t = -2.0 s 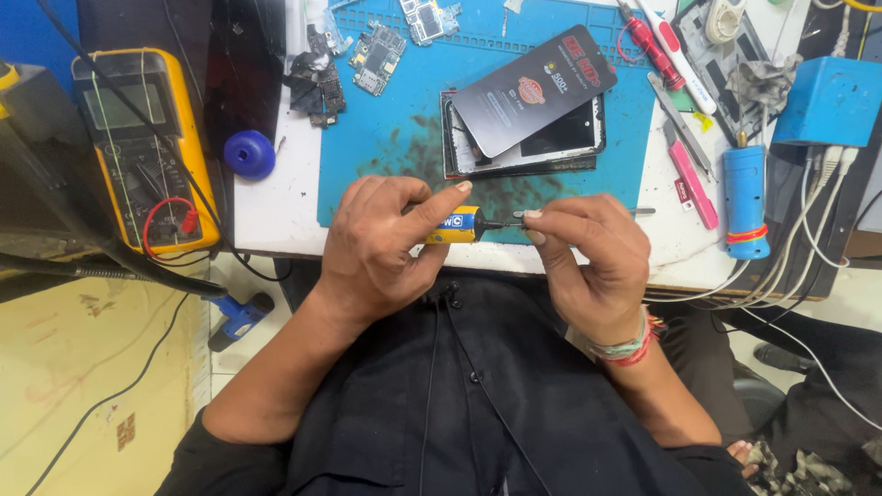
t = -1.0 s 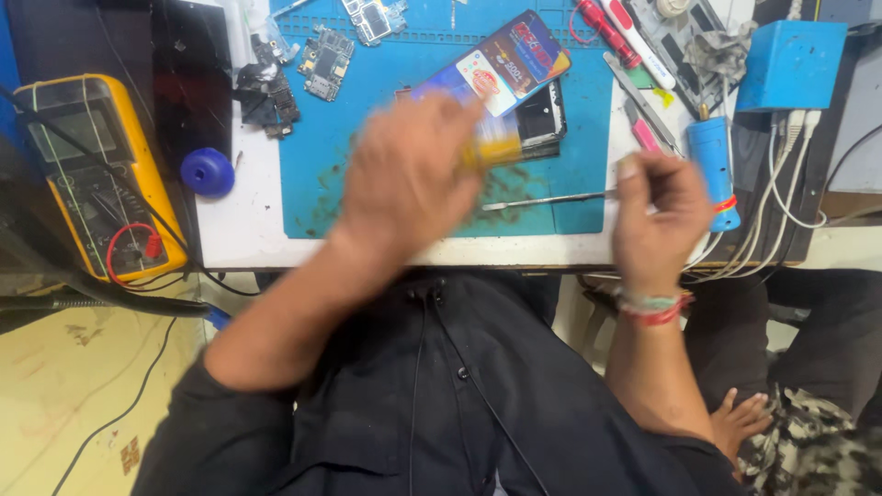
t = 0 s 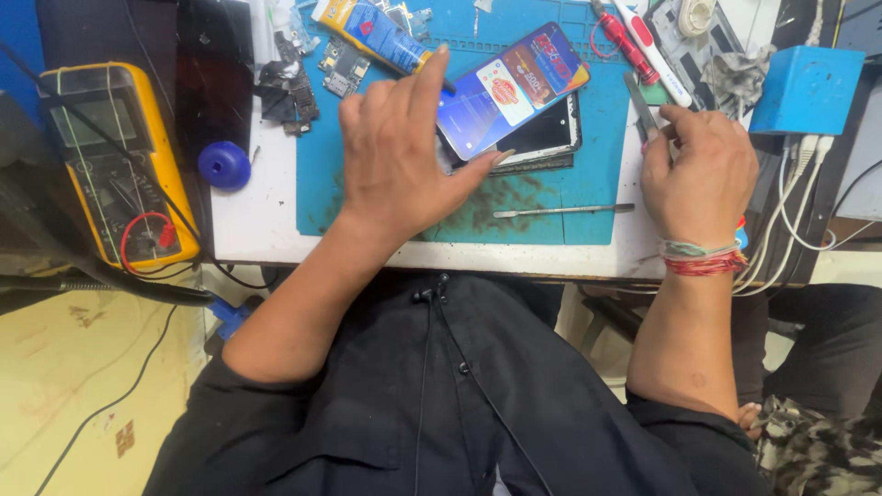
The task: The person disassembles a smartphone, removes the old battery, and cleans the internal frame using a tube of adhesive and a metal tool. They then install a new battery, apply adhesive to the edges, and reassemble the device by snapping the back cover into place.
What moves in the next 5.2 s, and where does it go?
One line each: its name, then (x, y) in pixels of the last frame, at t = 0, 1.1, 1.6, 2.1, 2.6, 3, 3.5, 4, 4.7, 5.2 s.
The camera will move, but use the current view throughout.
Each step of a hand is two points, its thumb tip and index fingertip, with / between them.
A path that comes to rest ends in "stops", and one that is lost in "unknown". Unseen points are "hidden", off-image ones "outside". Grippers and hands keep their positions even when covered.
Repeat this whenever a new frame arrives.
phone display panel with printed film: (513, 90) (513, 90) (513, 90) (513, 90) (513, 90) (513, 90) (513, 90) (513, 90) (492, 122) (471, 130)
pale green smartphone body: (513, 138) (475, 142) (447, 137) (443, 140) (487, 129) (497, 128) (493, 128) (488, 135) (458, 136) (446, 133)
metal tweezers: (642, 110) (464, 152) (415, 141) (452, 131) (663, 105) (735, 92) (737, 96) (707, 106) (677, 118) (644, 131)
left hand: (491, 159)/(438, 49) (451, 188)/(377, 73) (441, 190)/(375, 67) (441, 194)/(368, 63) (451, 184)/(383, 55) (446, 182)/(381, 57) (446, 182)/(383, 60) (448, 188)/(388, 67) (438, 191)/(371, 68) (437, 191)/(370, 66)
right hand: (662, 140)/(664, 122) (492, 182)/(485, 156) (445, 163)/(440, 143) (460, 127)/(459, 113) (675, 134)/(674, 118) (732, 118)/(742, 107) (724, 139)/(735, 124) (709, 129)/(721, 125) (485, 164)/(451, 96) (470, 177)/(438, 119)

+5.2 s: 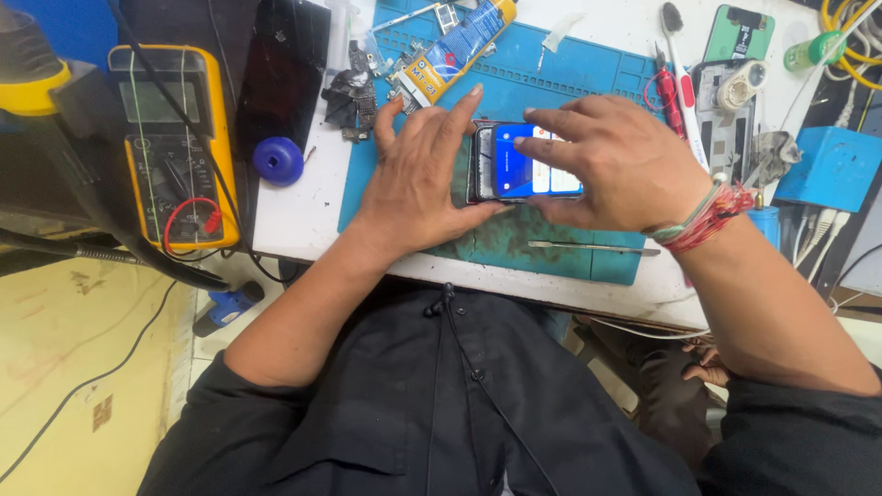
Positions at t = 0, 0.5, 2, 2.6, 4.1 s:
phone display panel with printed film: (562, 163) (548, 165) (542, 159) (534, 199) (520, 206)
pale green smartphone body: (544, 163) (540, 165) (542, 161) (539, 203) (534, 205)
left hand: (502, 212)/(473, 88) (500, 215)/(474, 91) (488, 203)/(487, 152) (502, 196)/(520, 187) (469, 200)/(491, 198)
right hand: (542, 205)/(522, 146) (529, 208)/(508, 146) (527, 204)/(505, 147) (527, 242)/(530, 166) (664, 276)/(625, 234)

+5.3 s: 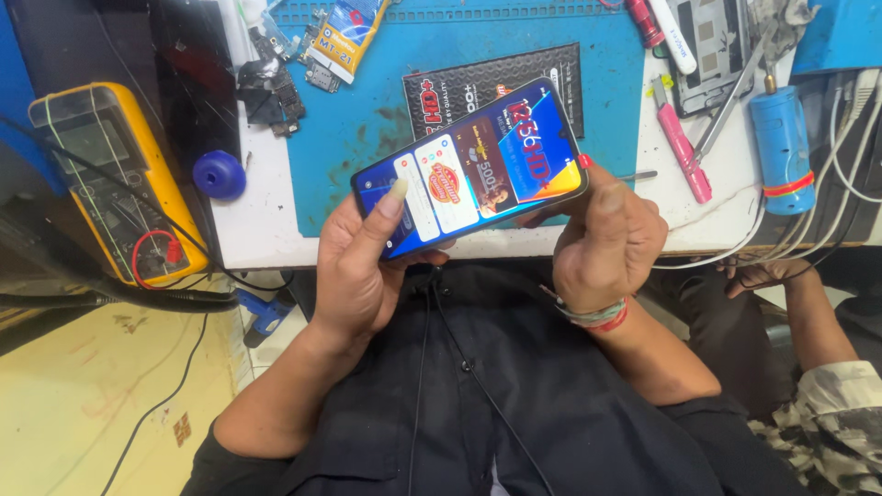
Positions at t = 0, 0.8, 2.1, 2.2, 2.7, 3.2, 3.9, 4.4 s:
phone display panel with printed film: (469, 169) (476, 171) (507, 232) (506, 232) (507, 235) (506, 226) (462, 197) (490, 195)
pale green smartphone body: (469, 172) (476, 174) (508, 218) (507, 218) (508, 218) (506, 215) (464, 188) (493, 189)
left hand: (388, 194)/(421, 184) (394, 197)/(424, 185) (492, 214)/(500, 197) (492, 214)/(500, 197) (492, 226)/(500, 203) (490, 224)/(497, 204) (378, 183)/(382, 164) (496, 218)/(519, 148)
right hand: (614, 193)/(567, 152) (579, 191)/(577, 155) (544, 213)/(557, 159) (546, 210)/(556, 157) (540, 222)/(557, 176) (533, 219)/(554, 175) (520, 220)/(519, 200) (518, 200)/(523, 170)

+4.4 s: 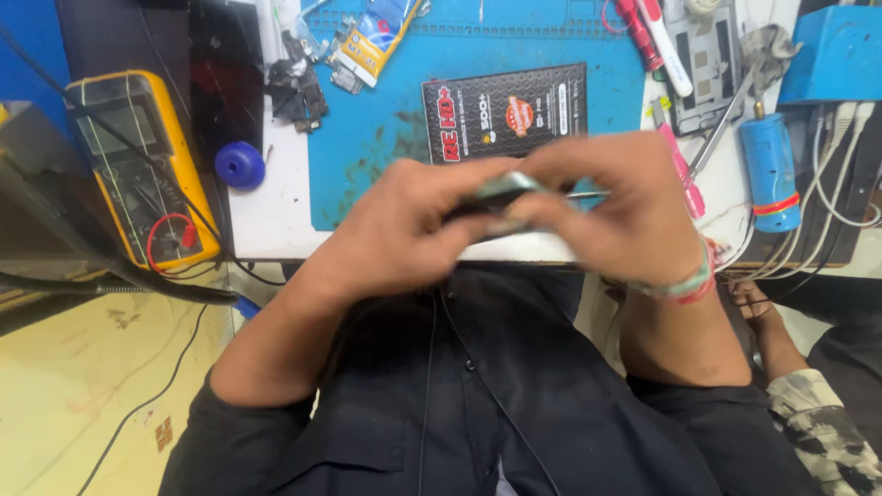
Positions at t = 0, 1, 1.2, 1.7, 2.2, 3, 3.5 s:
phone display panel with printed film: (493, 201) (444, 181) (411, 197) (497, 194) hidden hidden hidden
pale green smartphone body: (496, 196) (444, 181) (414, 194) (500, 179) (519, 199) (498, 218) (498, 199)
red rubber band: hidden (485, 86) (497, 136) (610, 169) (610, 214) (629, 246) (522, 167)
left hand: (498, 223)/(521, 159) (433, 150)/(452, 127) (393, 155)/(426, 138) (491, 178)/(508, 157) (493, 241)/(506, 219) (490, 261)/(522, 241) (494, 221)/(485, 202)
right hand: (519, 206)/(524, 179) (520, 82)/(491, 58) (548, 137)/(521, 142) (548, 193)/(536, 108) (536, 253)/(542, 217) (543, 292)/(573, 267) (489, 276)/(489, 153)

